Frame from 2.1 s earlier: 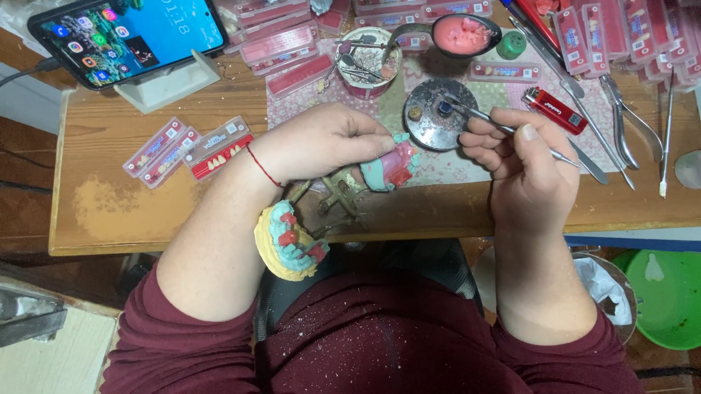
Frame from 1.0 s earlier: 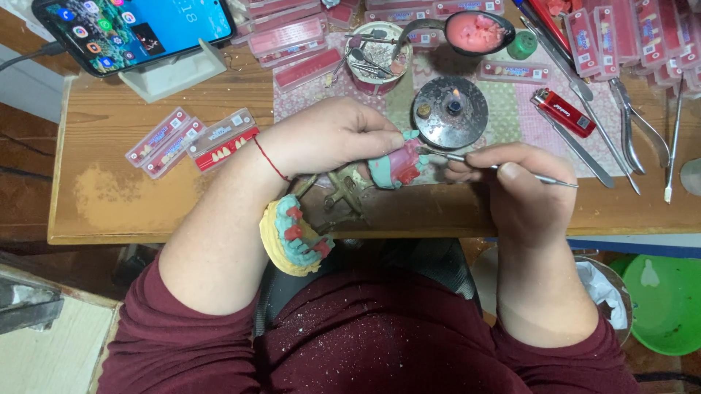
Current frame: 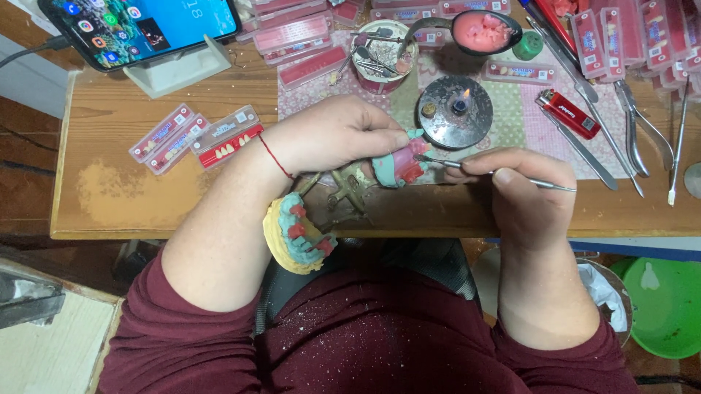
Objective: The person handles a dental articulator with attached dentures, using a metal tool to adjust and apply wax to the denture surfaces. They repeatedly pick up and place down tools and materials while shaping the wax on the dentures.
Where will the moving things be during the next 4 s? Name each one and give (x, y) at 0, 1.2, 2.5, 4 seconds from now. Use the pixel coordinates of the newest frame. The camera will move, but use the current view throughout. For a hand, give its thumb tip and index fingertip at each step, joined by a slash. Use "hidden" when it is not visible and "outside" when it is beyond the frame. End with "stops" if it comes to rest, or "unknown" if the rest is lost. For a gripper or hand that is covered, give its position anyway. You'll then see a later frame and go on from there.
brass articulator with dental casts: (344, 193) (344, 191) (346, 193) (358, 167)
metal wax carving tool: (496, 174) (494, 180) (501, 181) (559, 73)
left hand: (403, 143)/(403, 146) (405, 142)/(404, 148) (405, 144)/(404, 149) (394, 107)/(403, 109)
right hand: (502, 173)/(477, 171) (499, 181)/(474, 178) (503, 180)/(481, 177) (546, 125)/(549, 86)

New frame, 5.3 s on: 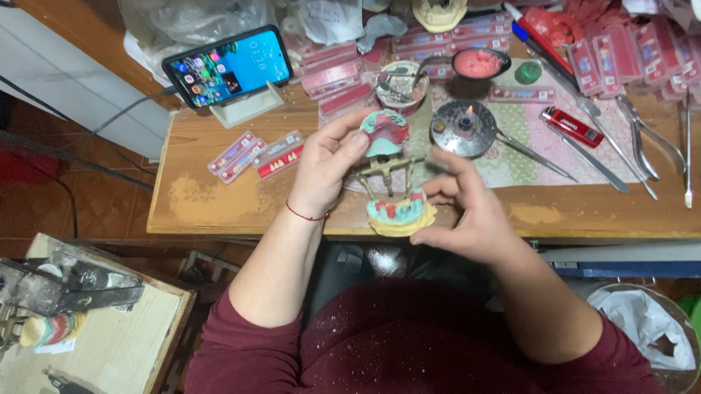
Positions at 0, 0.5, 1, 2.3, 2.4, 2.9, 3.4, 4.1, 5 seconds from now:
brass articulator with dental casts: (390, 175) (397, 187) (400, 195) (406, 193) (405, 192) (401, 189) (401, 192) (397, 193) (412, 186)
left hand: (360, 134)/(374, 108) (378, 183)/(382, 131) (379, 200)/(388, 150) (387, 205)/(400, 159) (386, 205)/(400, 159) (388, 231)/(407, 157) (407, 223)/(402, 161) (405, 220)/(397, 165) (415, 226)/(431, 235)
right hand: (416, 244)/(436, 153) (419, 246)/(429, 154) (421, 249)/(424, 161) (422, 233)/(429, 168) (421, 234)/(428, 169) (413, 234)/(426, 168) (407, 238)/(420, 173) (408, 243)/(422, 172) (437, 163)/(430, 156)

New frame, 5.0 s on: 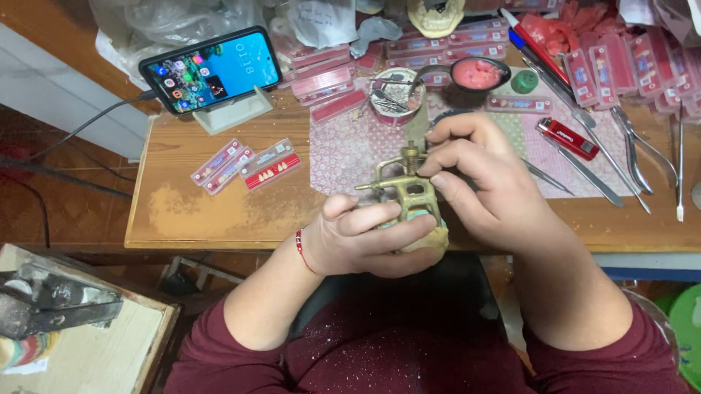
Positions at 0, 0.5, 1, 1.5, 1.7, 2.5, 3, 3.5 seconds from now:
brass articulator with dental casts: (411, 201) (413, 202) (411, 196) (407, 199) (409, 201) (382, 188) (380, 191) (392, 179)
left hand: (414, 242)/(432, 253) (410, 244)/(426, 255) (409, 240)/(426, 251) (408, 244)/(421, 248) (409, 244)/(418, 243) (393, 222)/(379, 164) (391, 224)/(380, 169) (385, 202)/(396, 171)
right hand: (437, 178)/(429, 171) (437, 178)/(428, 174) (445, 170)/(432, 161) (477, 154)/(457, 150) (470, 157)/(457, 150) (419, 221)/(437, 176) (414, 225)/(434, 179) (407, 221)/(429, 172)

